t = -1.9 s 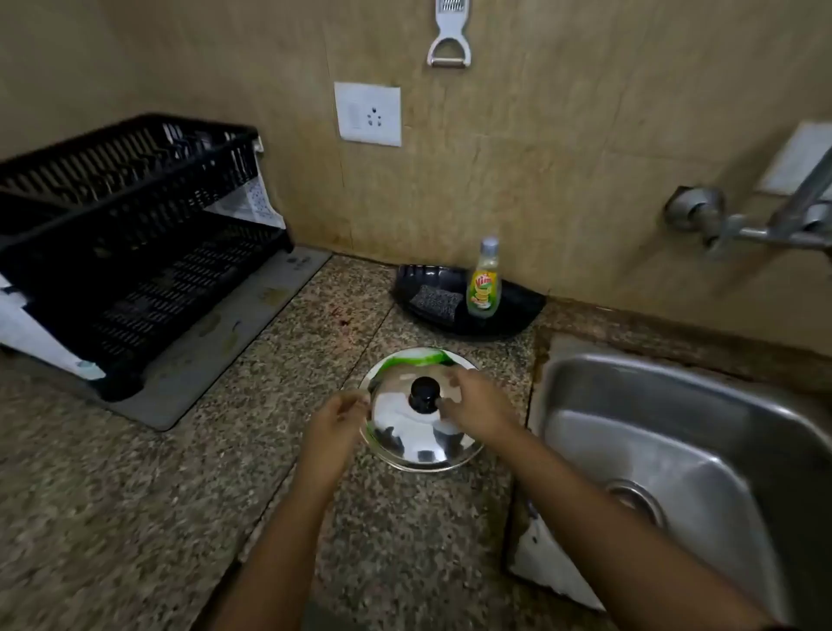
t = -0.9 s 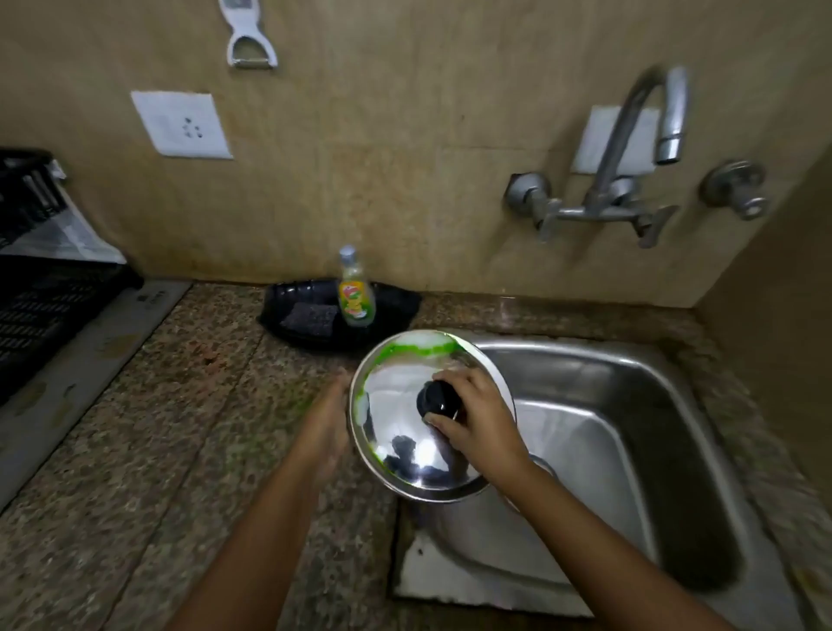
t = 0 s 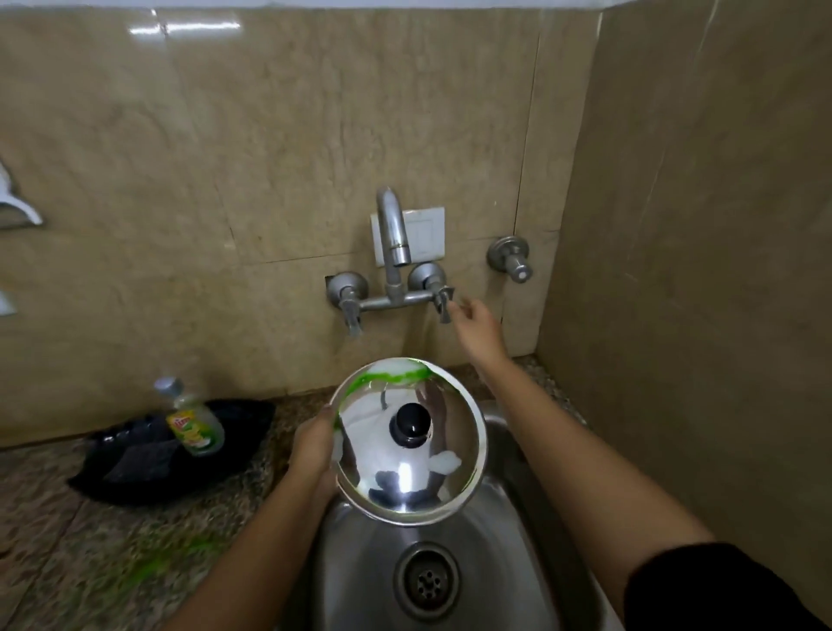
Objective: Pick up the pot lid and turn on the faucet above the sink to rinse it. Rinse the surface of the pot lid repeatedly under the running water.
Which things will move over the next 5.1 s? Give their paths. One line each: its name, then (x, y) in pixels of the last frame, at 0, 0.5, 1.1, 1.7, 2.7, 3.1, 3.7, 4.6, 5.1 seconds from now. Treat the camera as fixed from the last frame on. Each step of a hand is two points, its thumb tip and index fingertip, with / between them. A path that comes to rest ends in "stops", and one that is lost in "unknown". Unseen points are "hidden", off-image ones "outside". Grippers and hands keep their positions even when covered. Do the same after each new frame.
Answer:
steel pot lid with black knob: (408, 441) (413, 437) (416, 448) (419, 434) (426, 440) (399, 425) (421, 446) (412, 441) (390, 419)
left hand: (337, 404)/(353, 412) (334, 399)/(355, 410) (340, 411)/(359, 421) (341, 393)/(359, 402) (352, 401)/(372, 409) (326, 393)/(340, 411) (351, 390)/(368, 398) (348, 380)/(361, 400) (314, 388)/(331, 397)
right hand: (448, 304)/(450, 306) (443, 283)/(438, 306) (398, 385)/(422, 357) (442, 283)/(437, 307) (384, 388)/(406, 355) (433, 451)/(410, 411) (378, 387)/(364, 378) (389, 354)/(408, 370) (431, 352)/(428, 342)

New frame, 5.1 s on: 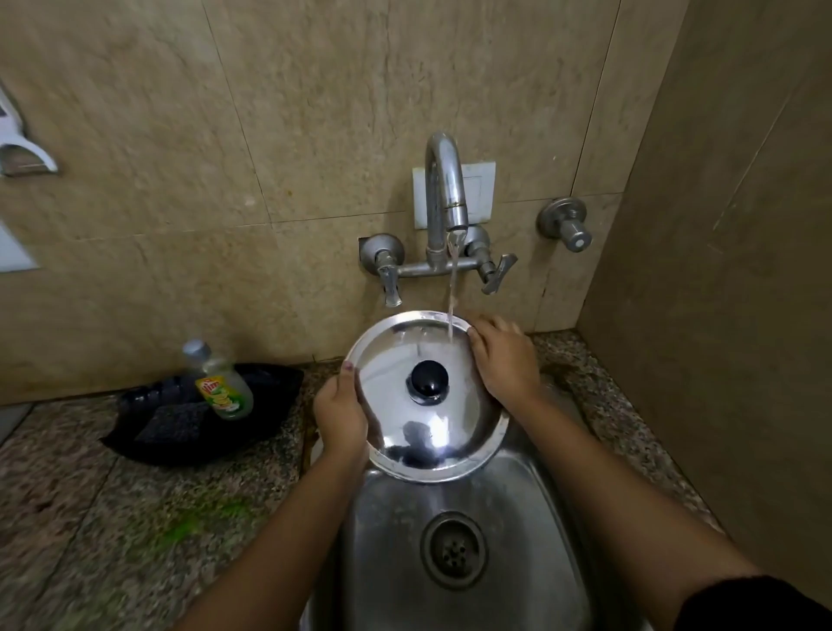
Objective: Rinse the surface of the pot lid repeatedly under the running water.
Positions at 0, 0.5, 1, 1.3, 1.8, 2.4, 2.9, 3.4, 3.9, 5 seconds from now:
steel pot lid with black knob: (428, 396) (416, 394) (423, 410) (415, 410) (416, 429) (432, 411) (435, 414) stops
left hand: (349, 360)/(367, 370) (337, 368)/(353, 375) (347, 370)/(363, 381) (359, 389)/(392, 431) (331, 393)/(377, 400) (362, 379)/(392, 388) (361, 384)/(395, 395) (363, 383)/(395, 397) (360, 382)/(397, 401) (361, 373)/(391, 398)
right hand: (474, 326)/(469, 315) (469, 398)/(463, 356) (458, 482)/(419, 436) (470, 413)/(450, 394) (459, 371)/(454, 375) (458, 424)/(449, 378) (461, 428)/(451, 381) (460, 453)/(443, 399) (452, 453)/(432, 406) (447, 455)/(423, 409)

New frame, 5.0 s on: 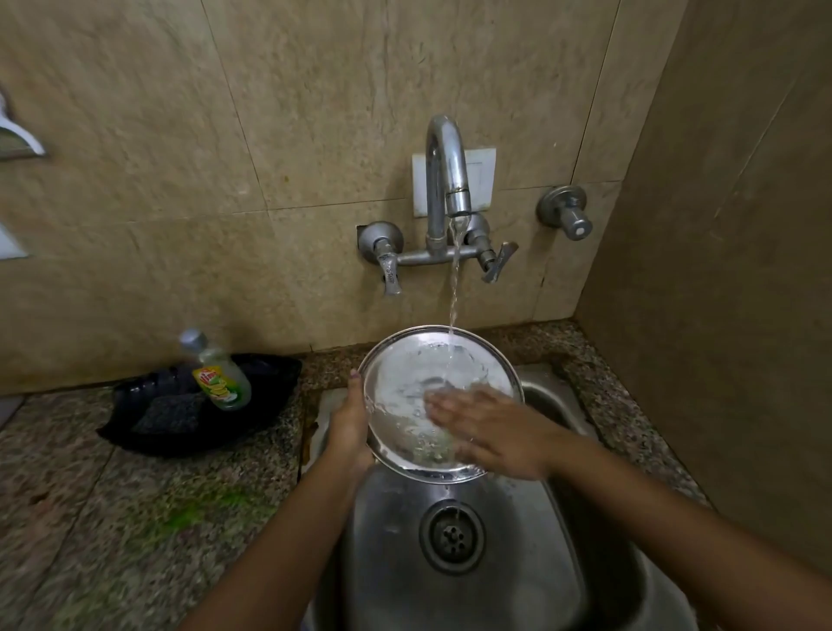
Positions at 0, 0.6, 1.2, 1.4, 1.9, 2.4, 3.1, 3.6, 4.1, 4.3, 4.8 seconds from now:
left hand: (361, 362)/(391, 387) (373, 369)/(393, 389) (419, 371)/(419, 359) (422, 363)/(422, 351) (414, 363)/(413, 355) (402, 353)/(404, 347) (427, 358)/(427, 353) (429, 362)/(426, 363) (422, 368)/(417, 369) (387, 369)/(390, 363) (396, 333)/(413, 360)
right hand: (448, 443)/(423, 398) (466, 430)/(444, 388) (416, 335)/(417, 341) (434, 322)/(451, 336) (445, 320)/(454, 336) (449, 305)/(452, 315) (417, 331)/(412, 324) (410, 346)/(403, 337) (404, 349)/(402, 344) (464, 324)/(459, 326) (436, 318)/(448, 337)

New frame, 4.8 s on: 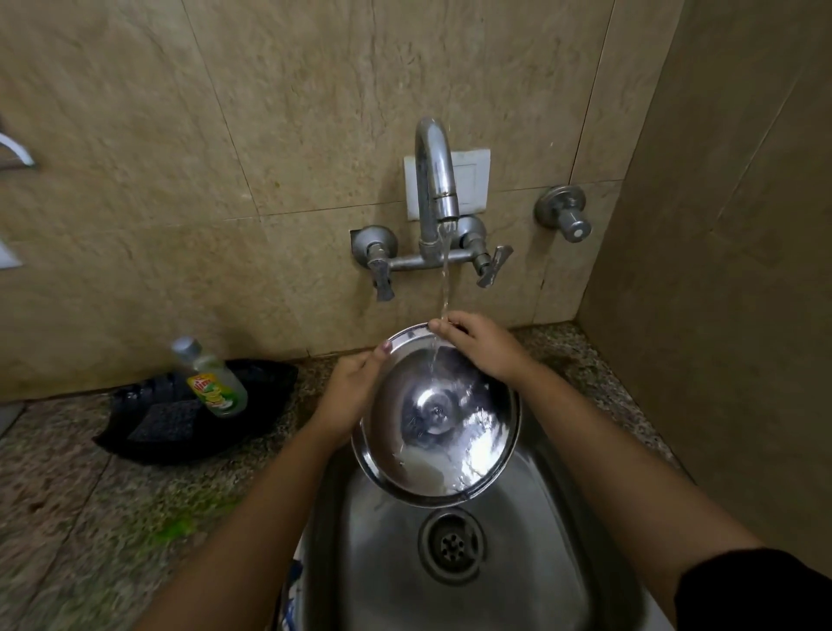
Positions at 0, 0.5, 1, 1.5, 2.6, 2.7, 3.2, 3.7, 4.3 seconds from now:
steel pot lid with black knob: (435, 415) (432, 397) (426, 414) (429, 430) (455, 406) (456, 397) (413, 419) (431, 404) (442, 425)
left hand: (388, 341)/(406, 368) (397, 360)/(399, 364) (406, 369)/(408, 364) (417, 368)/(425, 358) (382, 351)/(403, 374) (384, 350)/(407, 365) (364, 378)/(395, 396) (383, 364)/(392, 371) (413, 365)/(418, 372)
right hand: (429, 325)/(442, 344) (453, 312)/(463, 335) (415, 327)/(438, 347) (387, 352)/(424, 354) (411, 368)/(435, 318) (388, 384)/(395, 333) (443, 413)/(437, 407) (451, 319)/(467, 353) (411, 335)/(427, 344)

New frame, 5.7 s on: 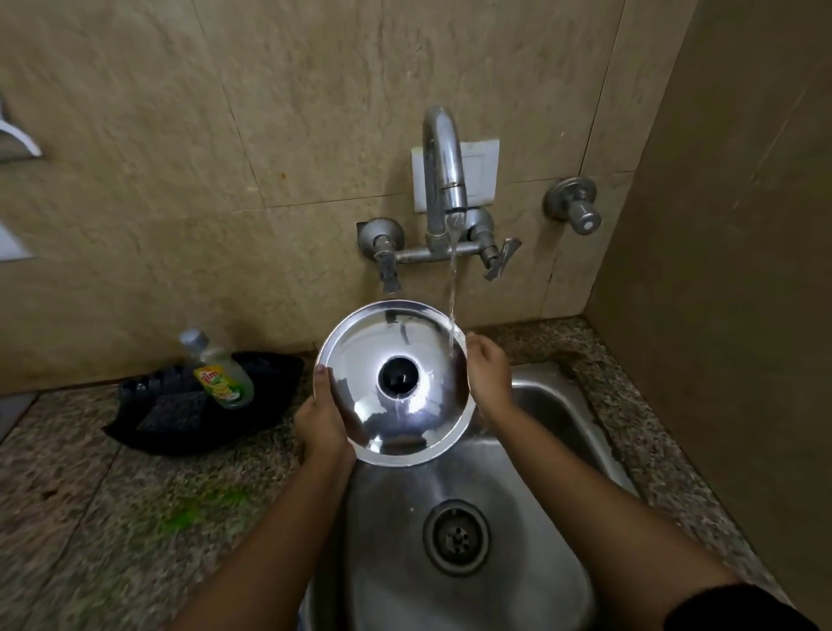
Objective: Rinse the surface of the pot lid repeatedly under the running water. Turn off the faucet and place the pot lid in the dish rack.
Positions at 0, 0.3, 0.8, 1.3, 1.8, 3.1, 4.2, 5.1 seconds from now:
steel pot lid with black knob: (397, 383) (454, 371) (445, 361) (420, 411) (423, 394) (430, 399) (399, 428) outside
left hand: (326, 364)/(345, 383) (391, 344)/(404, 360) (388, 326)/(401, 354) (382, 346)/(392, 368) (395, 377)/(403, 379) (391, 359)/(402, 360) (299, 431)/(315, 430) outside
right hand: (469, 336)/(453, 351) (530, 341)/(520, 349) (514, 345)/(502, 341) (437, 400)/(443, 351) (448, 406)/(431, 382) (491, 266)/(504, 248) (423, 422)/(413, 412) outside

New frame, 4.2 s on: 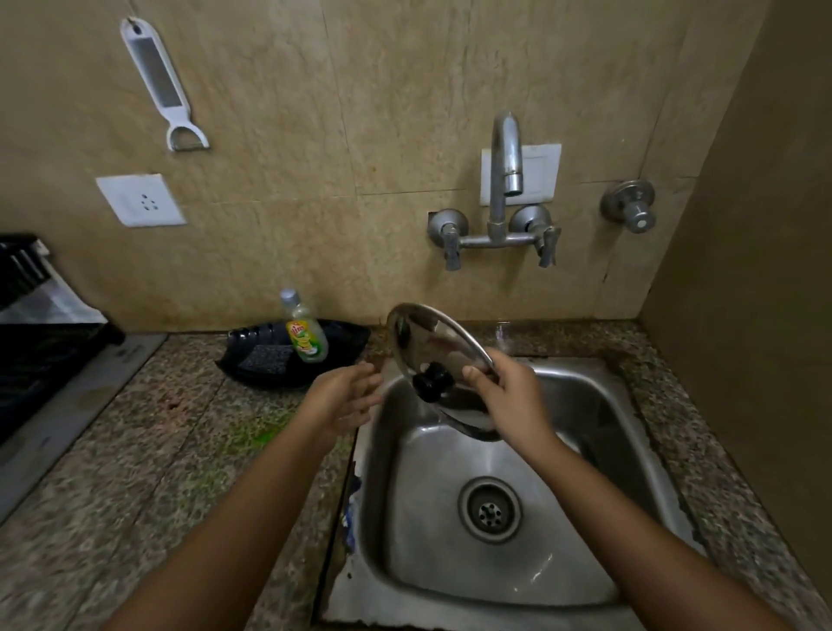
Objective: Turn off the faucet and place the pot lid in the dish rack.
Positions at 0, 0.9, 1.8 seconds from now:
steel pot lid with black knob: (445, 371) outside outside
left hand: (365, 365)/(376, 370) outside outside
right hand: (465, 368)/(458, 360) outside outside

